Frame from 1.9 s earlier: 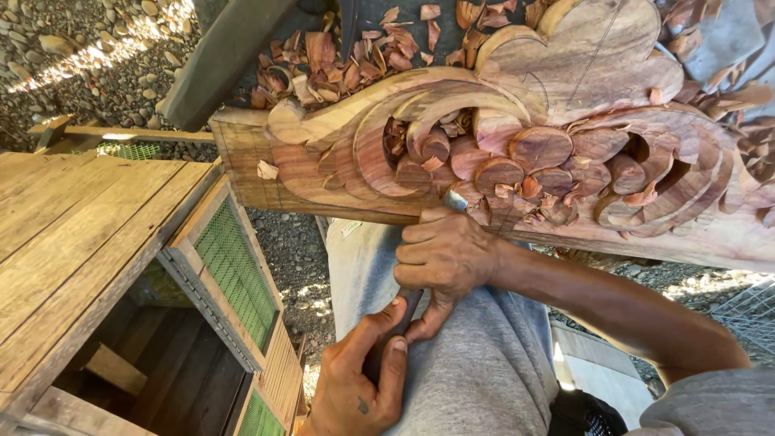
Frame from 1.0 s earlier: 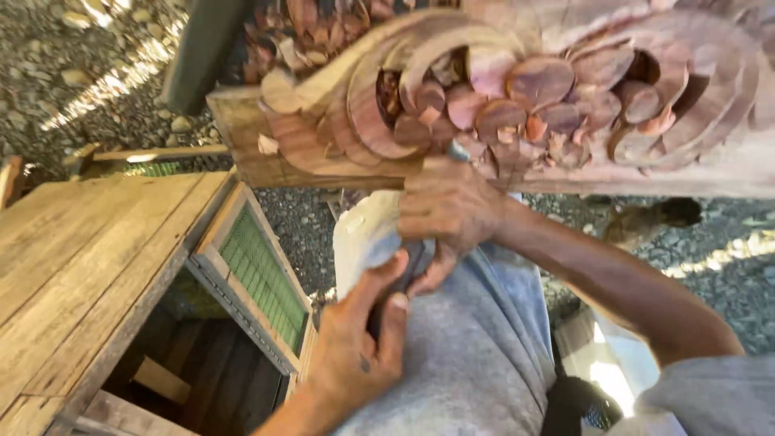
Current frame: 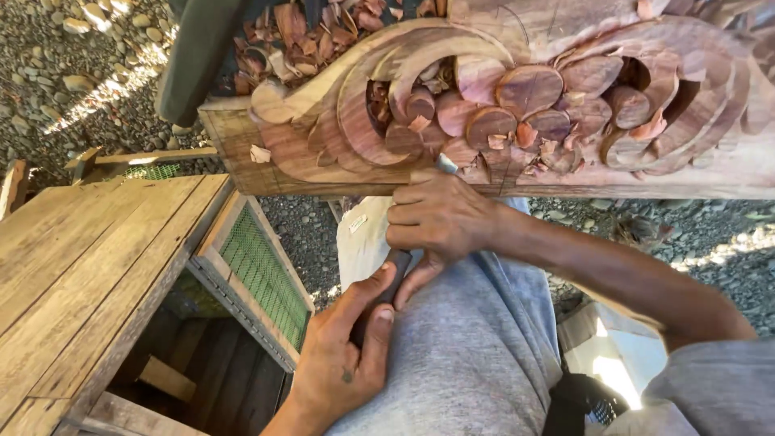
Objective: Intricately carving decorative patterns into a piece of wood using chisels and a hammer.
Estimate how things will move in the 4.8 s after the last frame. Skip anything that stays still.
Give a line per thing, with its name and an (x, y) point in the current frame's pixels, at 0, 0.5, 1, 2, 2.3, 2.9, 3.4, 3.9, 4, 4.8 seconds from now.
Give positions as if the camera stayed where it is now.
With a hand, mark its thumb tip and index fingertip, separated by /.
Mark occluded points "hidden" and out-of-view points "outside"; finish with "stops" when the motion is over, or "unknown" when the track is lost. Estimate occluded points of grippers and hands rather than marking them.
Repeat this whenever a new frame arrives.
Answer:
black claw hammer: (203, 46) (203, 46) (203, 46) (203, 46) (203, 46) (203, 46) (203, 46) (203, 46) (222, 40) outside
chisel with dark brown handle: (397, 266) (403, 269) (404, 269) (458, 291) (444, 290) outside outside hidden hidden hidden
chisel with long thick wooden handle: hidden hidden hidden hidden hidden hidden outside (747, 100) (692, 163) hidden
left hand: (390, 314)/(393, 273) (393, 303)/(391, 270) (392, 305)/(393, 271) (430, 356)/(455, 295) (381, 409)/(439, 328) (478, 215)/(483, 175) (474, 204)/(488, 174) (277, 130)/(241, 76) (251, 102)/(179, 14) (494, 435)/(579, 434)
right hand: (406, 308)/(416, 243) (402, 303)/(424, 241) (400, 300)/(427, 235) (445, 325)/(475, 273) (456, 332)/(476, 272) outside outside unknown

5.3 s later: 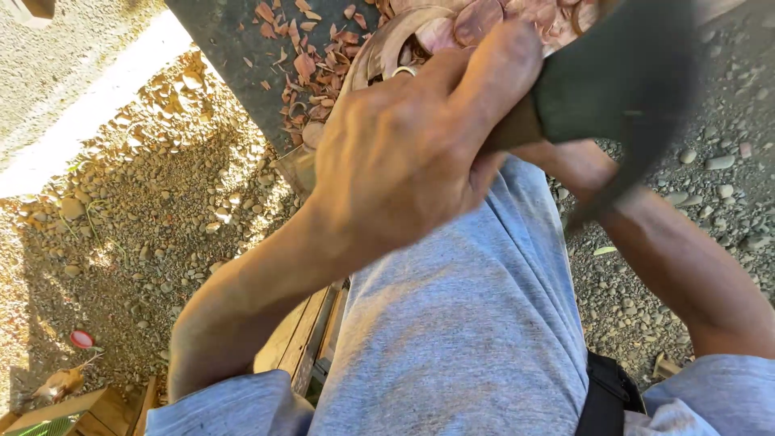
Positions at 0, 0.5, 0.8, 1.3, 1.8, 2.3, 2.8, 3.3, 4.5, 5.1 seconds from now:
black claw hammer: (563, 103) (466, 66) (525, 57) (545, 81) (566, 54) (505, 83) (505, 62) (433, 114) (275, 82) (275, 82)
chisel with long thick wooden handle: hidden (616, 42) hidden hidden hidden hidden hidden (531, 79) outside outside
left hand: (504, 131)/(514, 50) (457, 128)/(457, 18) (459, 130)/outside (481, 91)/(509, 39) (503, 87)/outside (459, 104)/(475, 37) (460, 119)/(465, 15) (408, 142)/(405, 97) (401, 179)/(378, 144) (401, 166)/(376, 142)
right hand: (474, 109)/(486, 64) (520, 117)/(530, 73) (521, 90)/(528, 48) (521, 107)/(518, 73) (505, 105)/(504, 77) (502, 130)/(503, 94) (493, 82)/(489, 71) (501, 105)/(499, 89) outside outside

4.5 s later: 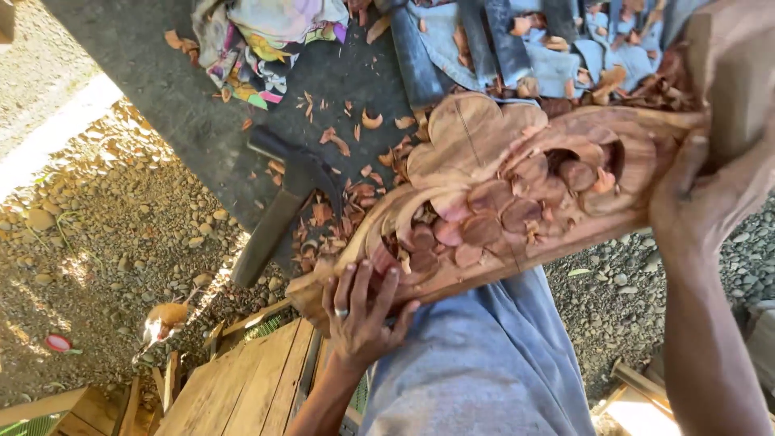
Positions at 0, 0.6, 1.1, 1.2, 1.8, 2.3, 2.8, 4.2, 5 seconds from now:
black claw hammer: (288, 200) (288, 200) (288, 200) (288, 200) (288, 200) (312, 202) (455, 311) (281, 204) (281, 204)
chisel with long thick wooden handle: (733, 91) (737, 132) (740, 106) (736, 106) (736, 149) (601, 262) (589, 246) (695, 255) (655, 5)
left hand: (415, 303)/(394, 271) (418, 300)/(394, 279) (479, 250)/(471, 213) (476, 252)/(470, 231) (462, 263)/(461, 241) (331, 229)/(296, 204) (405, 374)/(419, 296) (463, 277)/(464, 242) (467, 247)/(475, 222)
right hand: (702, 159)/(753, 135) (697, 156)/(720, 155) (696, 148)/(739, 135) (693, 142)/(729, 133) (691, 168)/(731, 156) (538, 239)/(561, 230) (507, 231)/(532, 219) (637, 245)/(674, 227) (644, 1)/outside

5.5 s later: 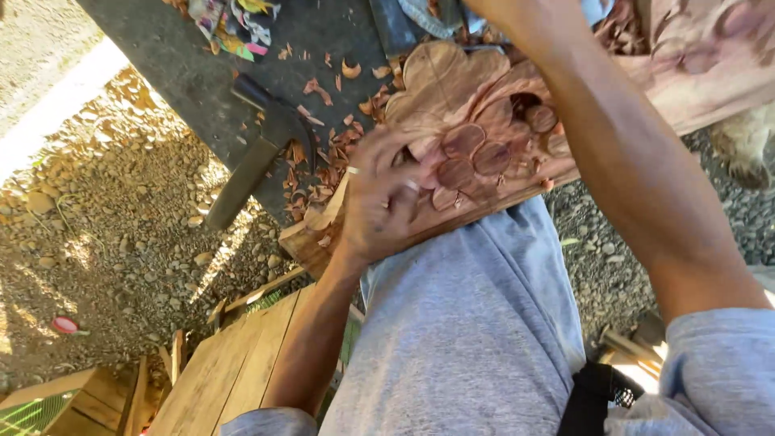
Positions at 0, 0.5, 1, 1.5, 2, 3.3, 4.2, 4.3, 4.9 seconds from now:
chisel with dark brown handle: hidden hidden (385, 223) (379, 221) (376, 213) (369, 222) (373, 229) (384, 269) outside
left hand: (409, 180)/(418, 166) (291, 183)/(290, 110) (362, 306)/(391, 248) (357, 295)/(386, 245) (340, 286)/(378, 235) (346, 302)/(387, 250) (356, 316)/(392, 262) (351, 337)/(393, 286) (464, 176)/(456, 155)

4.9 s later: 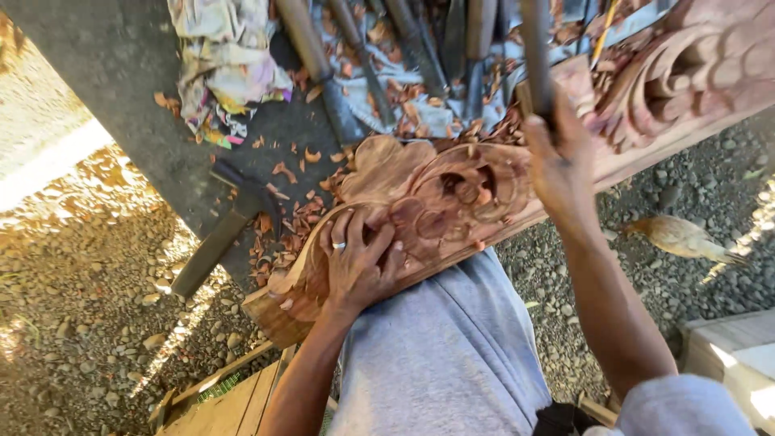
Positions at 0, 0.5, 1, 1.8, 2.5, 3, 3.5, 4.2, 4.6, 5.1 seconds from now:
black claw hammer: (236, 220) (236, 220) (236, 220) (236, 220) (222, 220) (133, 245) (188, 217) (178, 223) (178, 231) (173, 227)
chisel with dark brown handle: (536, 61) outside outside stops
chisel with long thick wooden handle: (478, 42) (478, 42) (478, 42) outside outside outside outside outside outside outside
left hand: (400, 245)/(392, 228) (414, 236)/(408, 224) (415, 230)/(404, 224) (411, 224)/(399, 222) (248, 222)/(209, 198) (175, 217)/(159, 209) (194, 173)/(192, 183) (191, 171)/(185, 184) (190, 177)/(185, 187) (187, 177)/(184, 187)
right hand: (524, 121)/(527, 86) (398, 74)/(409, 7) (470, 48)/outside outside outside outside outside outside outside outside

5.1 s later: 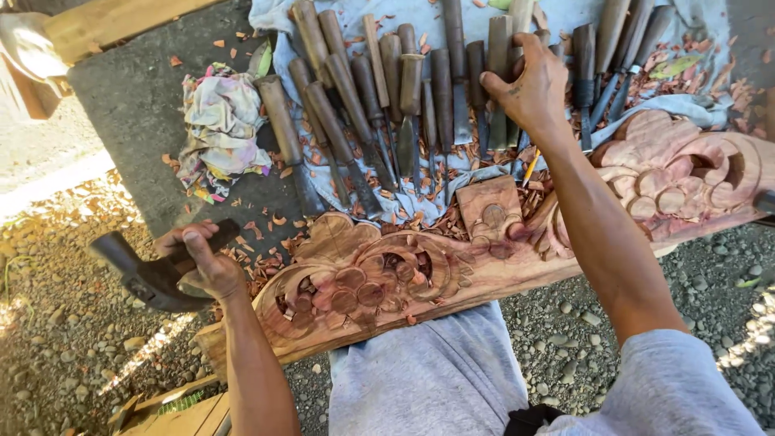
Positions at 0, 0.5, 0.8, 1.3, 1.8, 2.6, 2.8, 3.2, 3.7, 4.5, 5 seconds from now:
black claw hammer: (170, 269) (167, 276) (163, 279) (162, 276) (161, 275) (160, 275) (162, 272) (169, 267) (175, 267) (184, 259) (179, 276)
wide chisel with flared wooden handle: (408, 115) (408, 115) (408, 115) (413, 118) (414, 119) (416, 118) (416, 118) (416, 118) (416, 118) (407, 146) (412, 129)
slim gouge with dark handle: hidden hidden hidden hidden (419, 83) (405, 74) (444, 77) (301, 97) (329, 116) stops
right hand: (485, 77)/(515, 42) (479, 72)/(505, 44) (401, 98)/(433, 66) (395, 126)/(406, 72) (389, 112)/(402, 69) (410, 52)/(406, 16) (451, 61)/(445, 28) (284, 129)/(291, 85) (410, 131)/(430, 111) (414, 165)/(422, 159) (419, 160)/(427, 154)

